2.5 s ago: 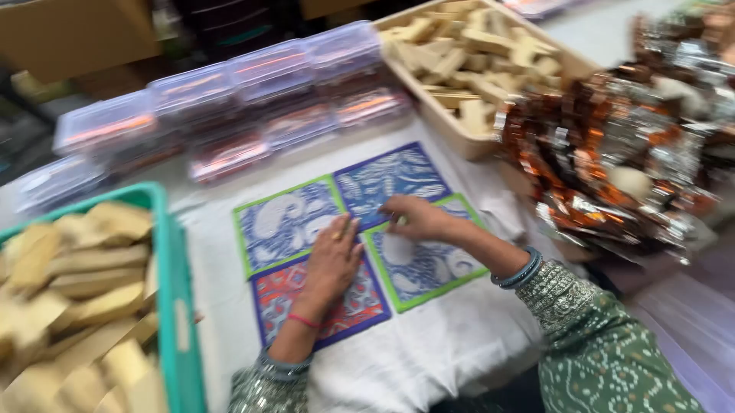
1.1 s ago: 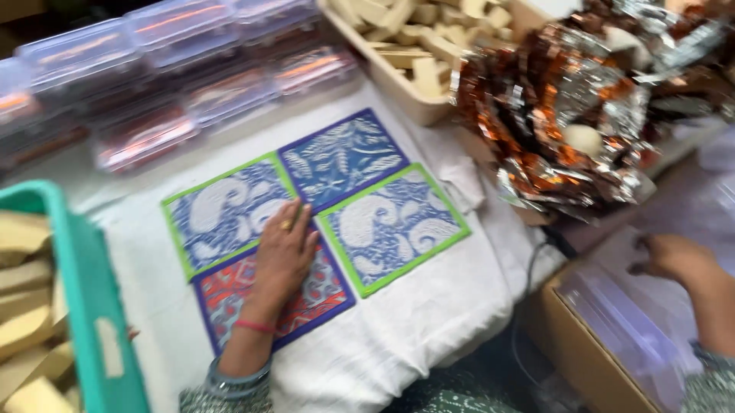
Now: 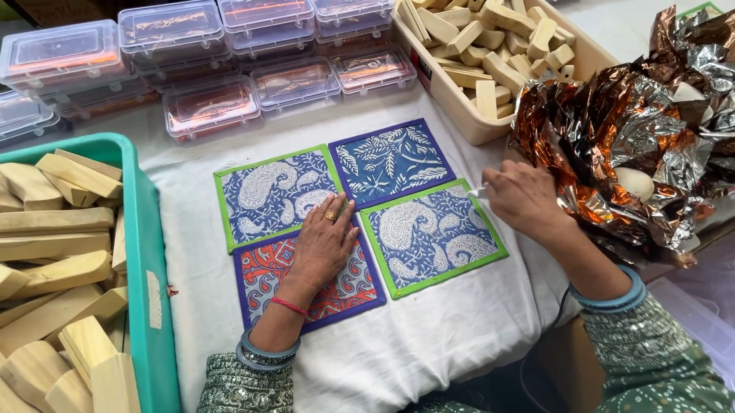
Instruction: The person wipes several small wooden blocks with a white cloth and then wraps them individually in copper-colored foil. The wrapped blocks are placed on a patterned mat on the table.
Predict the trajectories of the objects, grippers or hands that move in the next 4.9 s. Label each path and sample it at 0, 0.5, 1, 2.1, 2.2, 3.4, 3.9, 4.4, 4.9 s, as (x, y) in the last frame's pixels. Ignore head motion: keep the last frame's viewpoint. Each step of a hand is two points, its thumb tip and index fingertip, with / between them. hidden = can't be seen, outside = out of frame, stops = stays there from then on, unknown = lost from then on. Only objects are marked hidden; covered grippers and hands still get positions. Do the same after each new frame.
white cloth: (478, 193) hidden hidden (306, 213) (307, 239) (356, 191) (311, 225) (354, 199) (353, 209)
grooved wooden block: hidden hidden hidden (334, 198) (323, 204) (354, 235) (307, 204) (345, 234) (327, 205)
left hand: (358, 230)/(351, 203) (358, 231)/(351, 203) (357, 228)/(351, 200) (321, 205)/(335, 202) (303, 195)/(332, 199) (329, 205)/(366, 226) (284, 196)/(311, 196) (337, 206)/(353, 214) (315, 201)/(324, 193)
right hand: (489, 187)/(492, 186) (492, 76)/(502, 67) (465, 47)/(459, 42) (333, 233)/(321, 213) (332, 261)/(317, 243) (353, 195)/(358, 192) (330, 243)/(319, 228) (348, 204)/(343, 196) (344, 214)/(345, 205)

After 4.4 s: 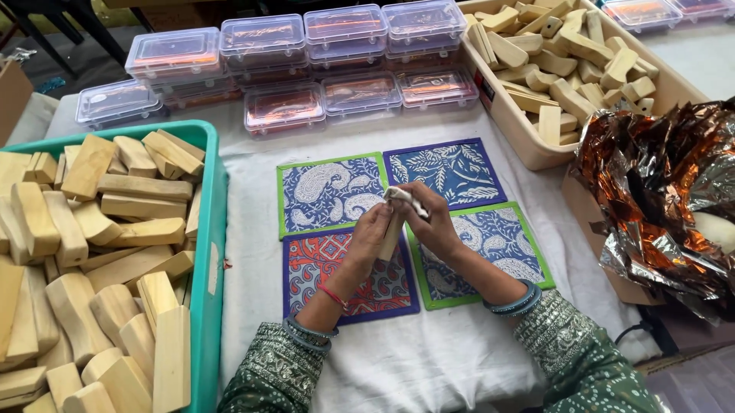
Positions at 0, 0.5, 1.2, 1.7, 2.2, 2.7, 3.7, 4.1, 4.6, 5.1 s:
white cloth: (405, 200) (403, 209) (377, 214) (416, 190) (390, 201) (398, 196) (368, 217) (377, 227) (436, 191) (411, 198)
grooved wooden block: (392, 233) (379, 203) (380, 235) (381, 202) (392, 233) (394, 232) (371, 209) (378, 212) (405, 204) (405, 215)
left hand: (388, 205)/(401, 215) (369, 197)/(377, 191) (366, 203)/(386, 210) (377, 203)/(376, 200) (380, 206)/(402, 204) (365, 205)/(410, 210) (359, 208)/(383, 200) (372, 196)/(394, 197) (405, 218)/(403, 208) (418, 231)/(414, 218)
right hand: (399, 203)/(396, 195) (394, 212)/(396, 204) (384, 220)/(372, 198) (414, 190)/(411, 186) (393, 200)/(386, 180) (402, 196)/(394, 186) (372, 235)/(368, 200) (378, 235)/(365, 210) (435, 171)/(431, 183) (413, 194)/(409, 199)

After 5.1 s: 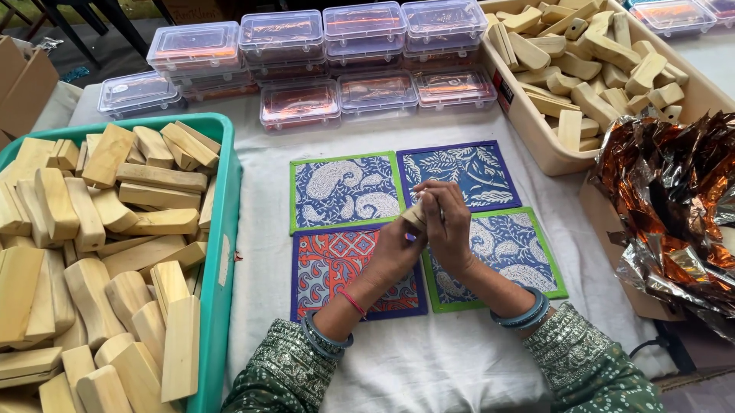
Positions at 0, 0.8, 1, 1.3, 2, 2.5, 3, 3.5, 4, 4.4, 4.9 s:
white cloth: (423, 197) (401, 208) (384, 210) (406, 183) (409, 223) (397, 216) (439, 203) (396, 220) (414, 209) (389, 212) (413, 212)
grooved wooden block: (416, 215) (383, 198) (394, 194) (397, 223) (388, 199) (385, 213) (404, 209) (388, 217) (401, 238) (383, 225) (399, 240)
left hand: (428, 232)/(425, 218) (368, 192)/(391, 197) (358, 195)/(397, 195) (372, 200)/(407, 216) (380, 197)/(388, 195) (369, 196)/(404, 201) (407, 208)/(406, 197) (369, 194)/(397, 198) (388, 201)/(413, 224) (355, 192)/(396, 186) (390, 196)/(400, 204)
right hand: (425, 194)/(421, 198) (411, 216)/(400, 197) (393, 229)/(377, 211) (404, 213)/(396, 198) (403, 208)/(403, 209) (387, 228)/(378, 206) (426, 188)/(435, 201) (386, 226)/(383, 192) (407, 204)/(402, 178) (381, 238)/(370, 207) (422, 198)/(414, 174)

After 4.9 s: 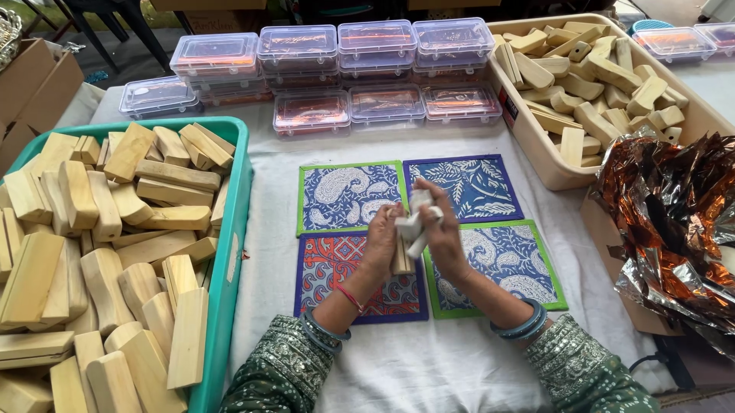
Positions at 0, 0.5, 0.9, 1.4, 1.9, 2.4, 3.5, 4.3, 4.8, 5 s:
white cloth: (417, 220) (392, 243) (410, 231) (411, 212) (407, 222) (402, 215) (432, 216) (403, 226) (463, 199) (456, 204)
grooved wooden block: (402, 248) (384, 225) (396, 242) (393, 236) (384, 225) (405, 204) (408, 222) (403, 256) (428, 222) (413, 216)
left hand: (395, 204)/(403, 213) (361, 196)/(383, 207) (378, 201)/(406, 215) (374, 208)/(386, 200) (362, 211)/(369, 205) (389, 215)/(396, 209) (412, 230)/(405, 218) (383, 216)/(389, 205) (422, 232)/(419, 221) (409, 222)/(401, 212)
right hand: (426, 207)/(419, 184) (384, 234)/(391, 202) (407, 208)/(408, 214) (414, 203)/(416, 187) (400, 228)/(400, 204) (403, 223)/(403, 188) (429, 208)/(421, 205) (403, 235)/(402, 215) (455, 188)/(453, 191) (448, 192)/(449, 195)

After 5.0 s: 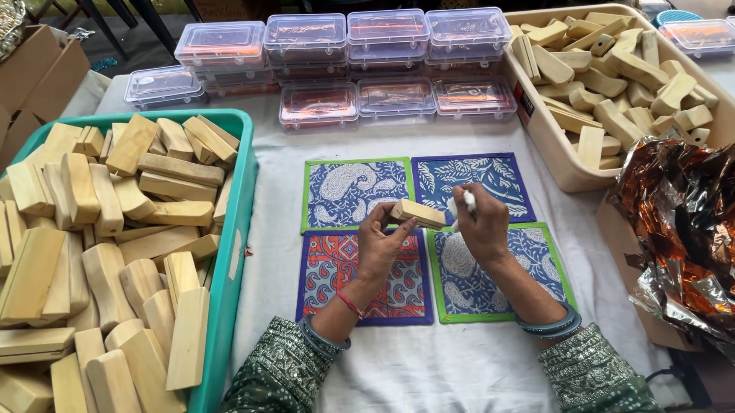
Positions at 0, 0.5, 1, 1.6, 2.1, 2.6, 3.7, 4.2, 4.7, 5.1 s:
white cloth: (464, 203) (425, 235) (445, 211) (422, 223) (446, 212) (434, 229) (442, 214) (449, 209) (448, 203) (472, 186)
grooved wooden block: (419, 215) (396, 208) (406, 220) (409, 240) (413, 214) (407, 209) (337, 228) (336, 238) (340, 244) (340, 244)
left hand: (415, 221)/(407, 210) (392, 205)/(385, 193) (393, 209)/(414, 207) (390, 208)/(423, 222) (418, 223)/(412, 211) (405, 210)/(397, 198) (349, 232)/(331, 219) (343, 234)/(323, 206) (225, 268)/(193, 234) (184, 270)/(167, 248)
right hand: (456, 191)/(457, 194) (414, 229)/(412, 208) (447, 202)/(443, 187) (419, 216)/(418, 200) (442, 201)/(446, 198) (425, 215)/(418, 218) (429, 215)/(438, 206) (438, 206)/(442, 200) (437, 204)/(443, 200) (468, 178)/(477, 175)

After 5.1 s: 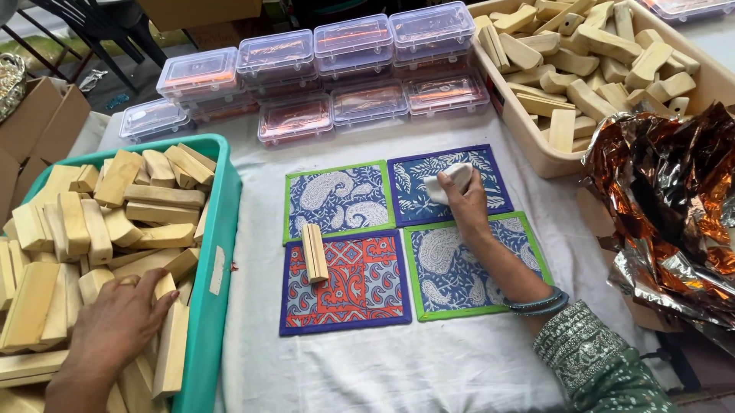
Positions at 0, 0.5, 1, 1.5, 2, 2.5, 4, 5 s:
white cloth: (448, 182) (430, 193) (438, 186) (417, 196) (410, 199) (443, 172) (456, 163) (403, 202)
grooved wooden block: (163, 291) (126, 286) (384, 218) (426, 193) (422, 185) (425, 200) (425, 201) (405, 193)
left hand: (173, 292)/(158, 272) (113, 269)/(91, 232) (365, 209)/(360, 183) (419, 211)/(410, 189) (417, 208)/(386, 174) (419, 202)/(424, 184) (410, 192)/(430, 208) (385, 192)/(413, 207)
right hand: (442, 175)/(454, 171) (425, 197)/(437, 182) (445, 184)/(441, 173) (427, 205)/(414, 184) (418, 206)/(410, 188) (448, 174)/(444, 163) (455, 162)/(450, 166) (411, 202)/(402, 185)

